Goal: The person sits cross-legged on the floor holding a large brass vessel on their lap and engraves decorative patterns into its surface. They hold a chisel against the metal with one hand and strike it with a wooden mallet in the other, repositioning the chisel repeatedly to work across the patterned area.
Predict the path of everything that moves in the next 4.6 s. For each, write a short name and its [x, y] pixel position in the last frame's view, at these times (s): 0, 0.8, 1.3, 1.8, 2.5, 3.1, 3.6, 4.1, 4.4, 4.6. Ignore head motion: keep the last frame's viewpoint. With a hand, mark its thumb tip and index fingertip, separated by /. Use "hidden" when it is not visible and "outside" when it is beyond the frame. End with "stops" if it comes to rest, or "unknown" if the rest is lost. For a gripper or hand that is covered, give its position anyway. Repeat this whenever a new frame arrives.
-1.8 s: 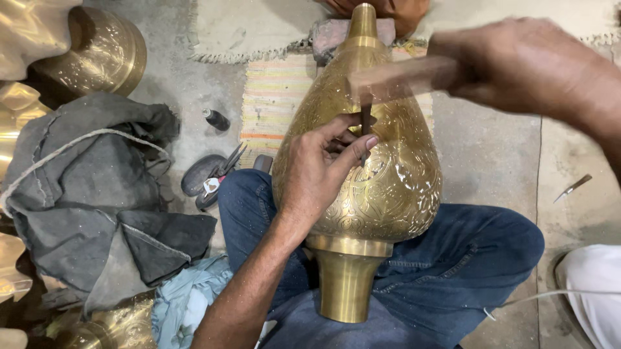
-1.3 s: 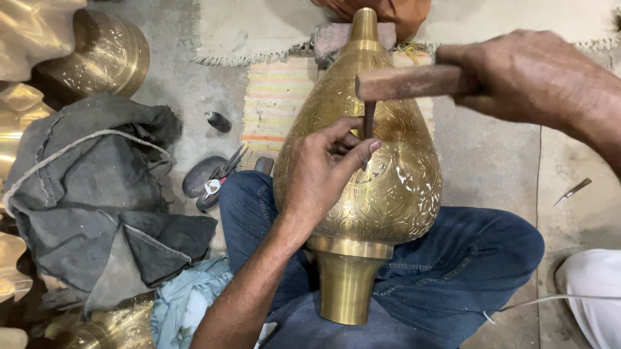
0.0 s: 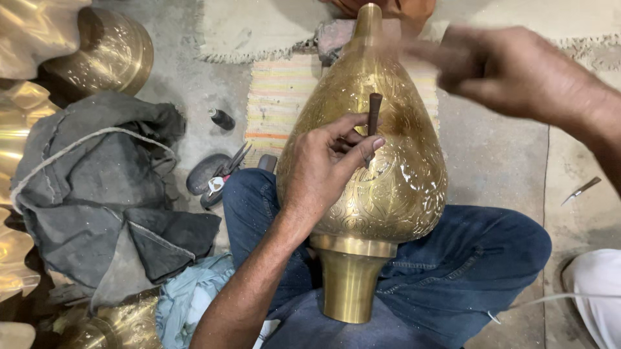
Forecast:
flat wooden mallet stick: [449, 58] [472, 46] [457, 41] [447, 45] [444, 48] [430, 63] [431, 37] [444, 40] [443, 46] [443, 47]
right hand: [447, 93]/[448, 73] [440, 82]/[448, 64] [431, 83]/[435, 57] [438, 88]/[440, 62] [429, 94]/[419, 59] [442, 86]/[445, 63] [443, 81]/[445, 54] [437, 91]/[428, 63] [434, 95]/[441, 78] [429, 94]/[434, 65]

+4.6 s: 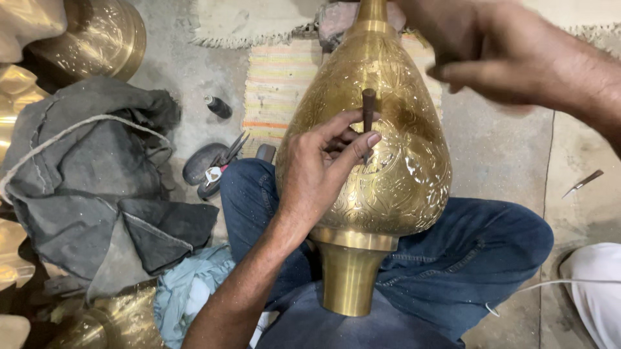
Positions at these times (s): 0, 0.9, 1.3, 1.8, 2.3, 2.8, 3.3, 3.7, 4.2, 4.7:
dark steel engraving chisel: [368, 122] [365, 125] [365, 126] [364, 126] [361, 127] [351, 116] [377, 111] stops
flat wooden mallet stick: [451, 32] [464, 19] [442, 69] [437, 59] [434, 51] [448, 83] [446, 101] [453, 93] [457, 78] [460, 79]
left hand: [373, 141]/[368, 117] [371, 144]/[369, 118] [370, 142]/[366, 120] [369, 142]/[367, 122] [366, 144]/[365, 123] [360, 132]/[350, 113] [380, 127]/[375, 104] [383, 128]/[377, 106] stops
right hand: [435, 81]/[441, 51] [450, 71]/[456, 53] [458, 87]/[458, 64] [451, 86]/[451, 62] [444, 84]/[443, 54] [457, 103]/[461, 84] [446, 123]/[446, 101] [458, 102]/[459, 93] [458, 89]/[464, 75] [471, 102]/[472, 81]

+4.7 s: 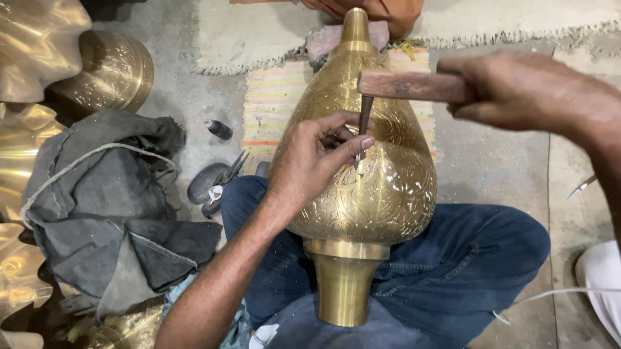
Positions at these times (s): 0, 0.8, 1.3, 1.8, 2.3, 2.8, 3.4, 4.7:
flat wooden mallet stick: [441, 88] [444, 89] [445, 92] [443, 90] [446, 91] [443, 93] [454, 63] [458, 81]
right hand: [454, 110]/[453, 89] [452, 112]/[456, 91] [449, 121]/[442, 84] [446, 100]/[454, 85] [458, 112]/[455, 83] [441, 105]/[441, 81] [447, 98]/[446, 68] [448, 113]/[457, 91]

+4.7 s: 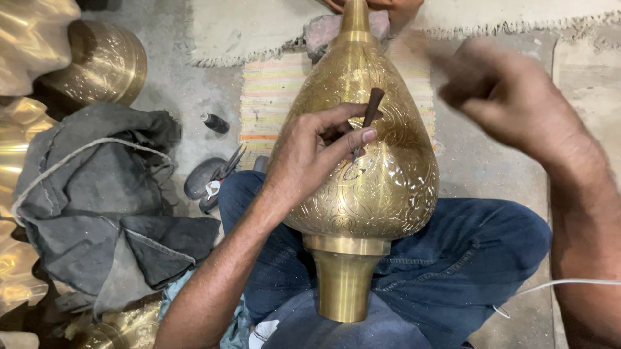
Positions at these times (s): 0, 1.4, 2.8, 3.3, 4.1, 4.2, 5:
dark steel engraving chisel: [368, 120] [374, 114] [380, 112] stops
flat wooden mallet stick: [461, 73] [453, 82] [467, 59] [482, 55] [477, 63] [469, 51] [485, 58]
right hand: [450, 106]/[460, 83] [453, 99]/[460, 82] [450, 99]/[459, 85] [455, 97]/[459, 79] [448, 86]/[456, 78] [450, 87]/[454, 64] [451, 95]/[457, 83]

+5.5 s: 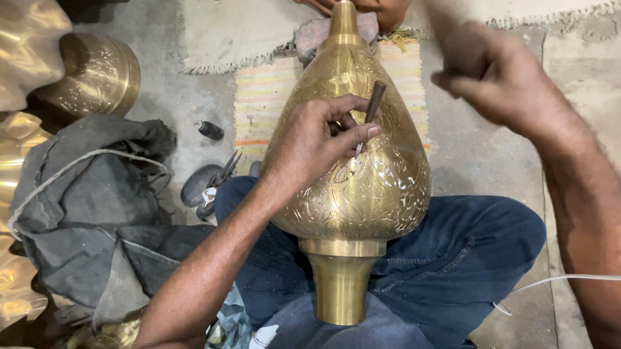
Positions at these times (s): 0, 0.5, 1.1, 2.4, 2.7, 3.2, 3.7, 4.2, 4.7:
flat wooden mallet stick: [464, 50] [473, 46] [440, 83] [472, 51] [467, 61] [444, 94] [446, 98] [460, 57] [447, 81]
right hand: [445, 87]/[455, 81] [443, 85]/[454, 74] [442, 100]/[446, 76] [446, 90]/[450, 73] [434, 95]/[444, 69] [447, 106]/[456, 94] [448, 119]/[455, 94] [443, 79]/[456, 65] [450, 99]/[455, 78]

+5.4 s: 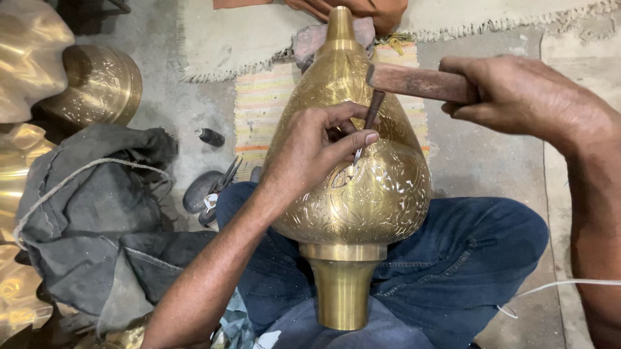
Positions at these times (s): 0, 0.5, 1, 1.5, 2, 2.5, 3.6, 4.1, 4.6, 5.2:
dark steel engraving chisel: [369, 123] [223, 144] [244, 180] [278, 188] [234, 149] [292, 145] [342, 125] stops
flat wooden mallet stick: [448, 88] [418, 133] [484, 135] [479, 167] [455, 175] [467, 122] [409, 21] [419, 31] [420, 31] [410, 13]
left hand: [371, 141]/[366, 116] [236, 145]/[232, 131] [255, 182]/[252, 167] [292, 197]/[286, 176] [241, 152]/[241, 136] [312, 145]/[305, 128] [352, 132]/[340, 127] [351, 131]/[340, 124] stops
right hand: [445, 100]/[441, 79] [379, 179]/[412, 117] [444, 153]/[472, 128] [454, 172]/[463, 162] [441, 167]/[430, 152] [443, 147]/[453, 125] [408, 38]/[416, 18] [404, 40]/[412, 17] [406, 42]/[405, 19] [417, 27]/[427, 10]

